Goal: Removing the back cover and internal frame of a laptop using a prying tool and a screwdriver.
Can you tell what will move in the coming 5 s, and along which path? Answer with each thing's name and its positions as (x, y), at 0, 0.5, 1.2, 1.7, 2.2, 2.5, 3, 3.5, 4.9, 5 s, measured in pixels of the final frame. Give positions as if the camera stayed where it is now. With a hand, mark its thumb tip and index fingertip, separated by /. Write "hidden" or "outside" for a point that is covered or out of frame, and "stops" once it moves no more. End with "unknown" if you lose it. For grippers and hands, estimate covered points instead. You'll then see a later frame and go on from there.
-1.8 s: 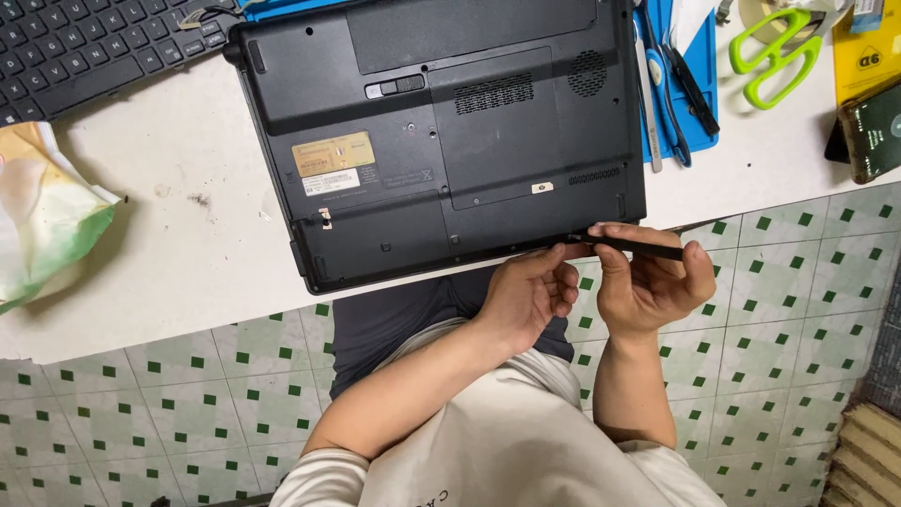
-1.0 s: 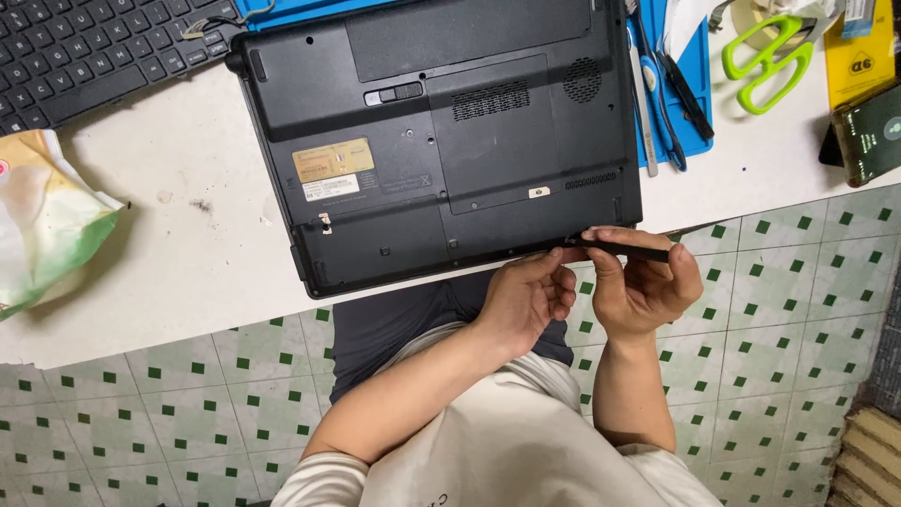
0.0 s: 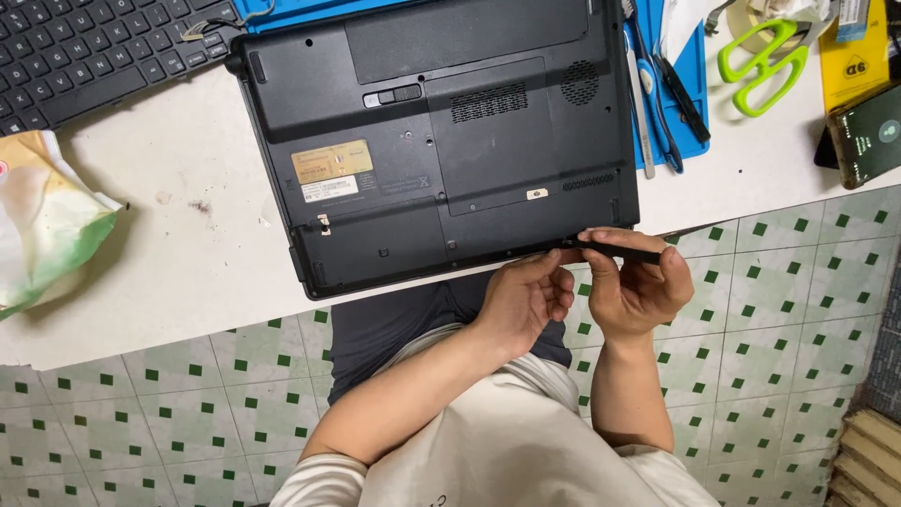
black screwdriver: (618, 251) (614, 246) (618, 245) (621, 247) (635, 246) (655, 248) (724, 191) (761, 124) (569, 262) (567, 260)
left hand: (557, 249)/(562, 267) (557, 250)/(564, 266) (560, 247)/(570, 263) (559, 248)/(569, 264) (575, 285)/(575, 275) (570, 247)/(565, 209) (520, 135)/(523, 149) outside (244, 247)/(231, 220) (245, 247)/(234, 223)
right hand: (595, 249)/(678, 246) (591, 245)/(669, 234) (596, 246)/(681, 233) (598, 247)/(685, 240) (607, 248)/(710, 242) (618, 247)/(740, 246) (683, 183)/(832, 195) (728, 117)/(852, 118) (547, 260)/(628, 257) (544, 259)/(622, 256)

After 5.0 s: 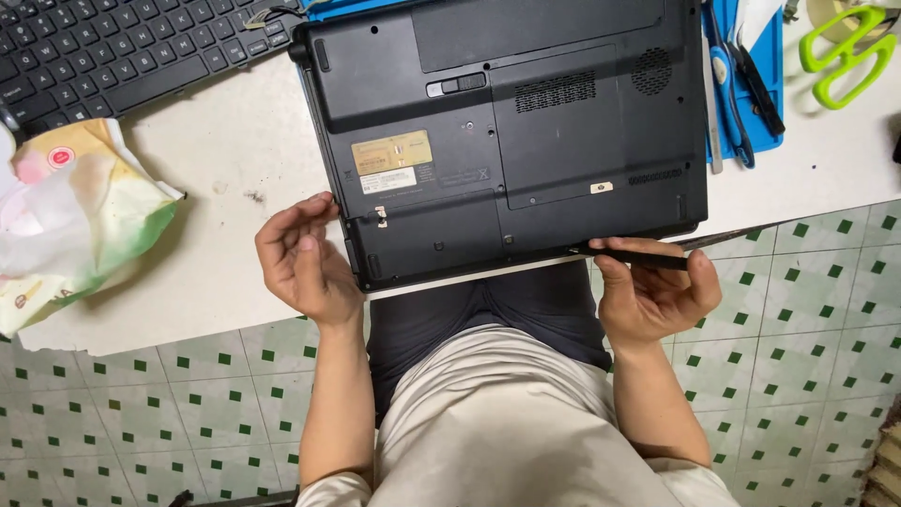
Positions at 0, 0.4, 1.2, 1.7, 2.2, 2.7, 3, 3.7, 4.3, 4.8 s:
black screwdriver: (635, 258) (611, 268) (682, 258) (644, 256) (619, 268) (614, 261) (605, 268) stops
right hand: (607, 256)/(701, 254) (587, 262)/(660, 270) (664, 254)/(770, 258) (616, 257)/(722, 252) (597, 262)/(677, 293) (595, 258)/(669, 263) (593, 264)/(655, 272) (592, 261)/(638, 269) (595, 266)/(645, 273) (590, 261)/(651, 263)

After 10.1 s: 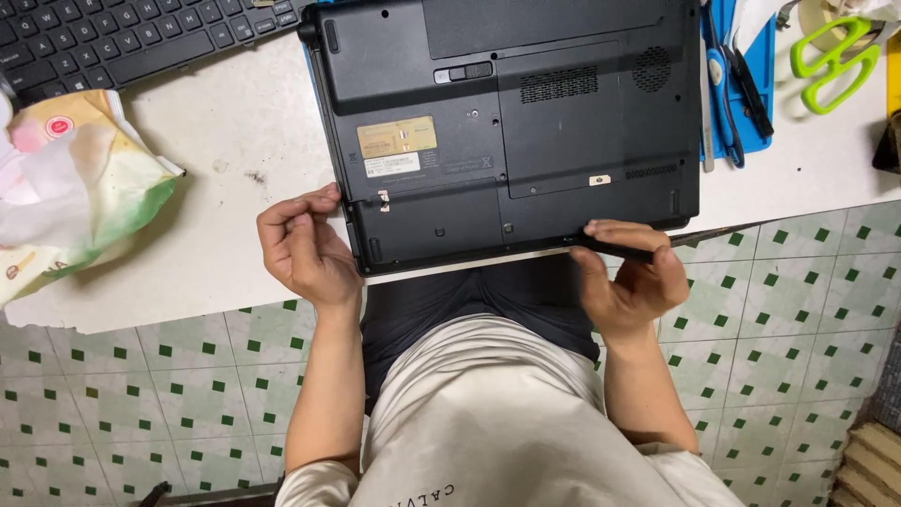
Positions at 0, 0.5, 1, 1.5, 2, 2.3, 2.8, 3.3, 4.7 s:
black screwdriver: (614, 249) (617, 248) (618, 250) (620, 251) (648, 249) (672, 238) (715, 193) (708, 178) (568, 260)
left hand: (298, 215)/(303, 209) (301, 215)/(304, 210) (300, 217)/(304, 212) (300, 217)/(304, 212) (438, 237)/(448, 222) (575, 233)/(579, 206) (533, 95)/(555, 104) outside (317, 196)/(320, 195)
right hand: (587, 248)/(672, 251) (593, 249)/(670, 251) (596, 249)/(676, 250) (596, 248)/(684, 251) (619, 247)/(727, 252) (641, 230)/(755, 242) (681, 186)/(810, 192) (673, 178)/(795, 171) (544, 257)/(626, 261)

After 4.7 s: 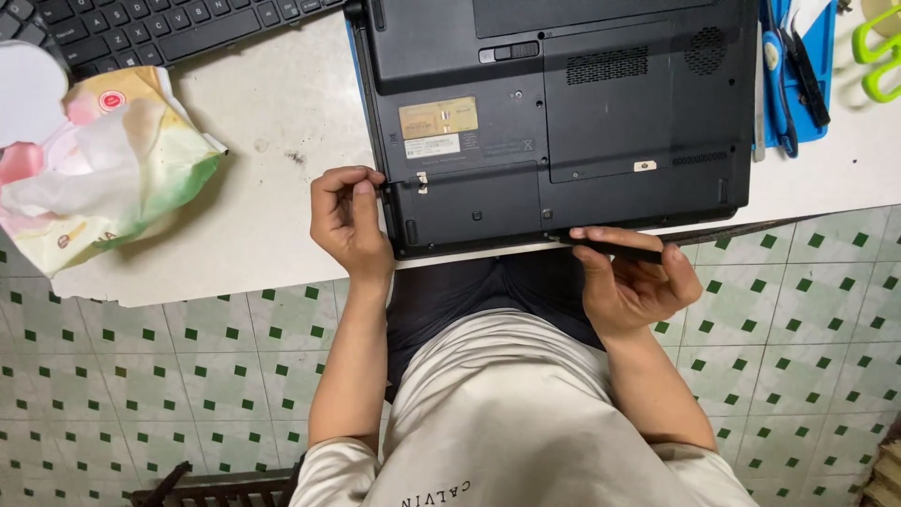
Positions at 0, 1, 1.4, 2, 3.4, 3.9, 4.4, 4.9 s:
black screwdriver: (611, 248) (585, 239) (584, 242) (576, 251) (583, 243) (574, 249) (580, 242) (573, 248)
right hand: (585, 246)/(675, 249) (563, 240)/(619, 232) (566, 243)/(615, 237) (562, 245)/(599, 250) (566, 248)/(625, 250) (555, 258)/(606, 256) (562, 247)/(624, 248) (557, 255)/(609, 252)

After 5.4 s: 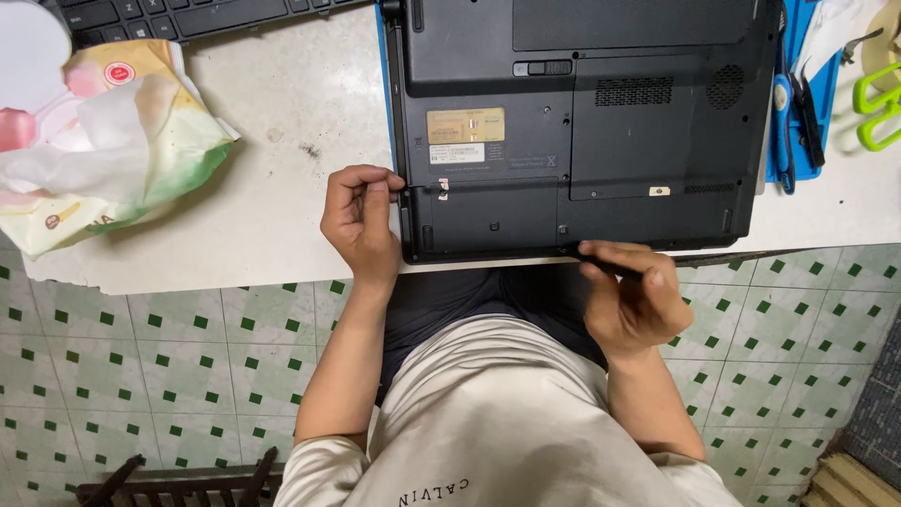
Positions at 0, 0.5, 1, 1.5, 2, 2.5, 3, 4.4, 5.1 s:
black screwdriver: (605, 263) (599, 264) (603, 263) (608, 265) (607, 262) (623, 261) (730, 243) (596, 252) (447, 256)
left hand: (377, 176)/(383, 178) (375, 174)/(382, 177) (375, 186)/(377, 188) (496, 243)/(513, 245) (536, 250)/(550, 242) (554, 248)/(557, 234) (586, 186)/(574, 197) (357, 198)/(365, 189) (358, 199)/(364, 191)
right hand: (592, 267)/(655, 279) (576, 270)/(653, 276) (586, 264)/(650, 272) (592, 265)/(656, 271) (584, 260)/(660, 266) (600, 260)/(684, 270) (688, 242)/(824, 257) (574, 249)/(663, 264) (439, 261)/(474, 244)

